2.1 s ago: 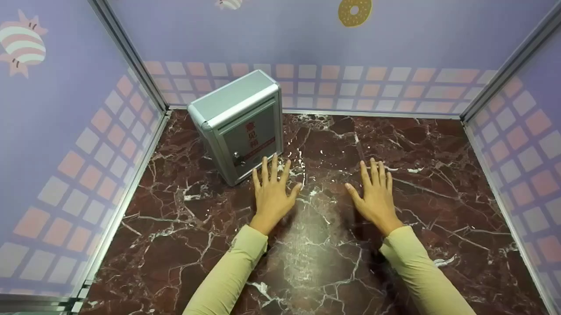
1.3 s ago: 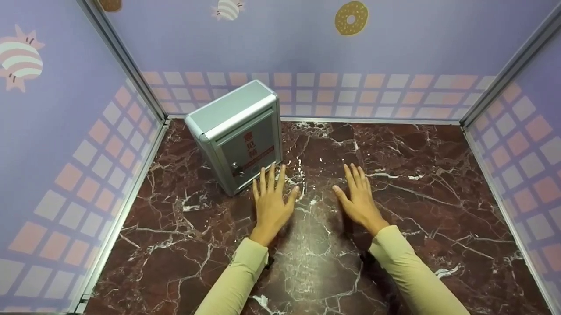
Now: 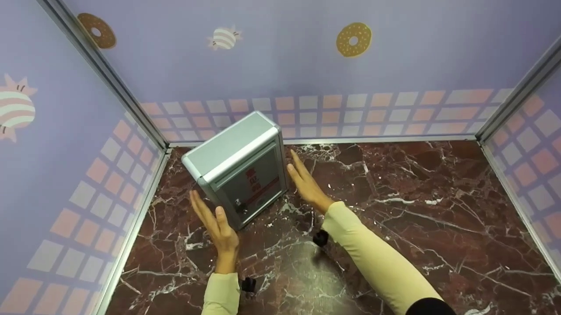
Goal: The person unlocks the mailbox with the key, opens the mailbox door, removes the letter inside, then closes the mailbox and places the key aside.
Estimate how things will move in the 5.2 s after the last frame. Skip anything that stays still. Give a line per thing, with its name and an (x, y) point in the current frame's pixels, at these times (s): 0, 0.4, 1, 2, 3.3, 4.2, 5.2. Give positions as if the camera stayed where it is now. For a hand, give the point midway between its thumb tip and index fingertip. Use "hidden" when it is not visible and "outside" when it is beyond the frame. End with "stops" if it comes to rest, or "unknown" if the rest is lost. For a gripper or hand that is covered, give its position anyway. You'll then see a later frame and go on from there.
silver metal mailbox: (238, 170) (238, 169) (255, 166) (296, 166) (349, 168) stops
small key: (240, 206) (240, 206) (240, 206) (240, 206) (240, 206) (240, 206) (322, 197)
left hand: (203, 197) (207, 194) (222, 187) (256, 178) (301, 169) (288, 147) (312, 148)
right hand: (288, 154) (281, 157) (298, 160) (342, 169) (390, 183) (352, 191) (317, 197)

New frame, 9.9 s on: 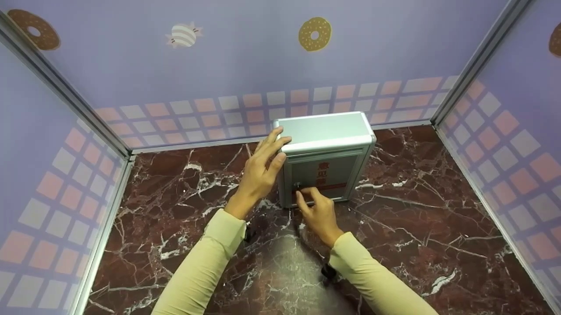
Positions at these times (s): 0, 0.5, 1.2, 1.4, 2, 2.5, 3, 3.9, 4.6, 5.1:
small key: (298, 189) (300, 192) (302, 196) (303, 199) (307, 205) (312, 211) (316, 214) (324, 220) (328, 222) (333, 224)
right hand: (296, 190) (297, 192) (299, 197) (300, 200) (306, 206) (311, 211) (315, 214) (324, 219) (330, 222) (334, 223)

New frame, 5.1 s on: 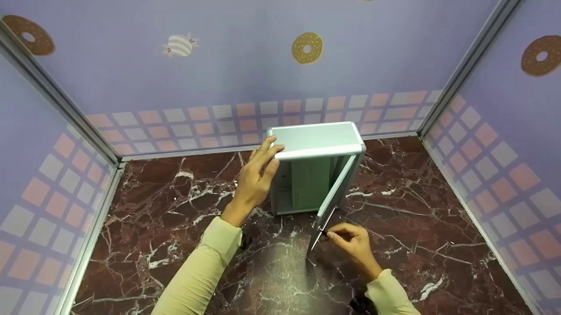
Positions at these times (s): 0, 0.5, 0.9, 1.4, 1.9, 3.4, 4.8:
small key: (324, 232) (330, 234) (335, 236) (339, 237) (348, 237) hidden hidden
right hand: (325, 230) (331, 232) (336, 233) (340, 233) (347, 234) (371, 233) unknown

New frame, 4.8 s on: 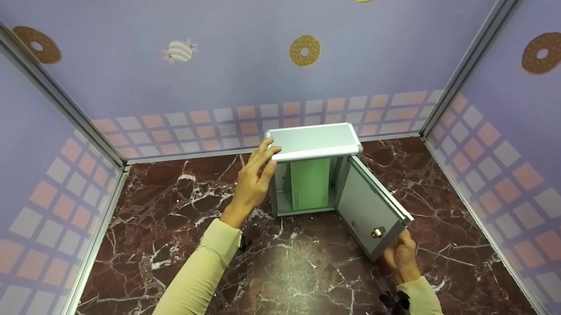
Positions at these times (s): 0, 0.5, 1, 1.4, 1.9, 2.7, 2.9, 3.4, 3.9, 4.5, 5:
left hand: (274, 151) (274, 151) (273, 149) (263, 151) (266, 167) (308, 188) (308, 186) (303, 180) (295, 174) stops

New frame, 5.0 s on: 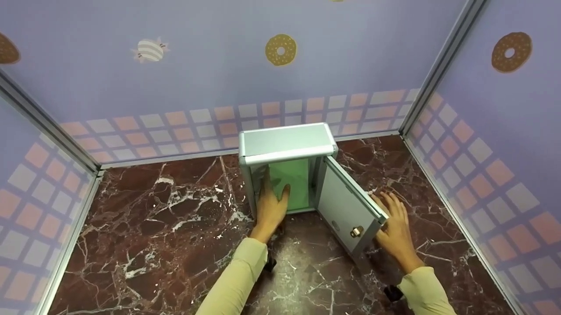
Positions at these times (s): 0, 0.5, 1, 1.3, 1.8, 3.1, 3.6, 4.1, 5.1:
light green envelope: (290, 183) (291, 183) (292, 182) (293, 184) (290, 186) (286, 237) (317, 292) (321, 308) (354, 303)
left hand: (274, 172) (274, 176) (276, 180) (276, 182) (274, 187) (268, 218) (303, 264) (312, 283) (336, 279)
right hand: (366, 204) (365, 209) (365, 208) (366, 208) (370, 207) (369, 208) (376, 209) (378, 208) (381, 210)

